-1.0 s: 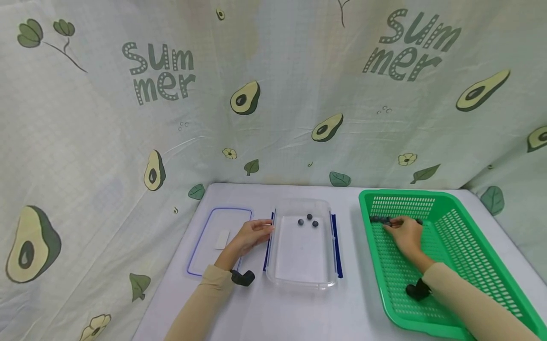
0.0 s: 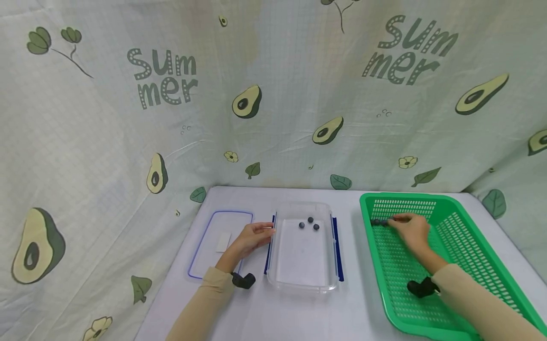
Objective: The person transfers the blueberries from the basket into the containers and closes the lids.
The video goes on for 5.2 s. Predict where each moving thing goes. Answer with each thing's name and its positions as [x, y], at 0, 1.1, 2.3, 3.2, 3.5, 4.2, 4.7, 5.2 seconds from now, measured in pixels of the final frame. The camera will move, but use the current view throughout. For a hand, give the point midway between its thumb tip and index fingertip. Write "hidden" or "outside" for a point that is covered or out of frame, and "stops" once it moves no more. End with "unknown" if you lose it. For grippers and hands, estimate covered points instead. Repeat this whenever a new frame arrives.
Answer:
blueberry: [391, 220] [375, 203] [329, 209] [313, 217] [310, 220] [282, 241] stops
right hand: [396, 220] [381, 203] [338, 213] [323, 222] [321, 225] [320, 227] [327, 217] [341, 207]

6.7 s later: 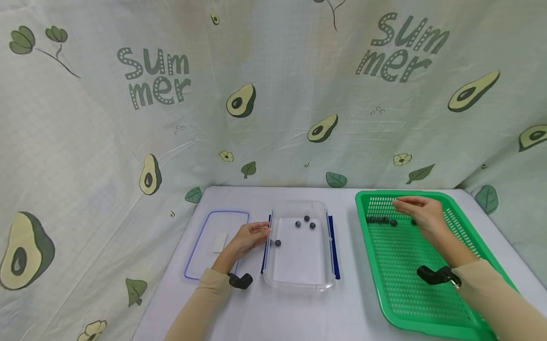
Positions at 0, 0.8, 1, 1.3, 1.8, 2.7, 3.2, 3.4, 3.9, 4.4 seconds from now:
right hand: [400, 200] [416, 208] [419, 211] [421, 213] [423, 219] [421, 222] [418, 223] [418, 223] [420, 222] [417, 218]

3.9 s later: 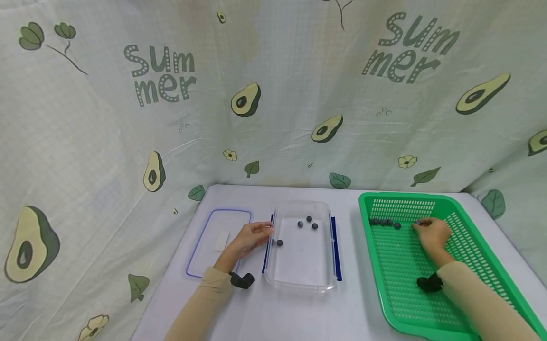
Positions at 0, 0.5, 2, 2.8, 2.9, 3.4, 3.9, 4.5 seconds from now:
blueberry: [416, 224] [414, 219] [387, 206] [355, 206] [353, 207] [341, 207] [327, 209] [315, 220]
right hand: [424, 225] [422, 221] [392, 208] [359, 209] [358, 209] [346, 210] [332, 213] [320, 223]

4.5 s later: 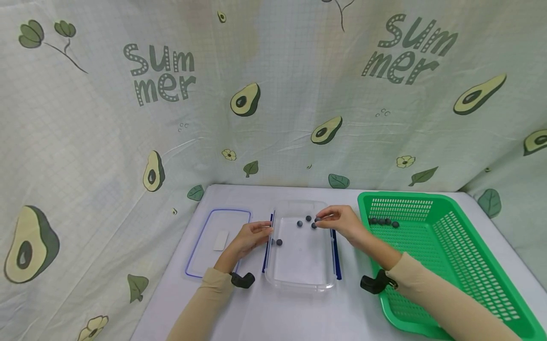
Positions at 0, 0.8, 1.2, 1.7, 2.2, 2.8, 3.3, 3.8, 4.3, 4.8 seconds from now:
blueberry: [317, 220] [314, 226] [311, 226] [289, 260] stops
right hand: [320, 222] [315, 229] [314, 230] [315, 230] [323, 221] [341, 212] [359, 210] [380, 211] [399, 212] [408, 218]

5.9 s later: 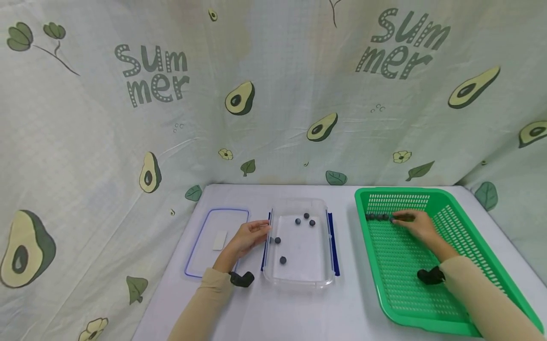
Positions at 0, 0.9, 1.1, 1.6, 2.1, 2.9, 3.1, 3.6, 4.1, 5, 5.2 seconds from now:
blueberry: [392, 220] [391, 216] [391, 215] [392, 215] [397, 212] [395, 205] [392, 204] [387, 205] [375, 209] [341, 207] [334, 207]
right hand: [398, 220] [397, 220] [397, 219] [399, 217] [402, 215] [401, 208] [397, 207] [392, 207] [379, 212] [345, 210] [338, 209]

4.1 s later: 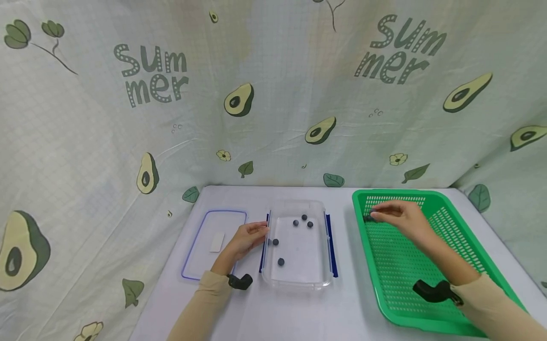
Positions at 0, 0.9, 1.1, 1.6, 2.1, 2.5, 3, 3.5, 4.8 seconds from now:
blueberry: [373, 211] [340, 209] [333, 209] [322, 210] [314, 209] [308, 210] [302, 212] [299, 214] [275, 234]
right hand: [377, 214] [343, 212] [336, 212] [325, 212] [317, 212] [311, 213] [303, 216] [300, 217] [313, 206]

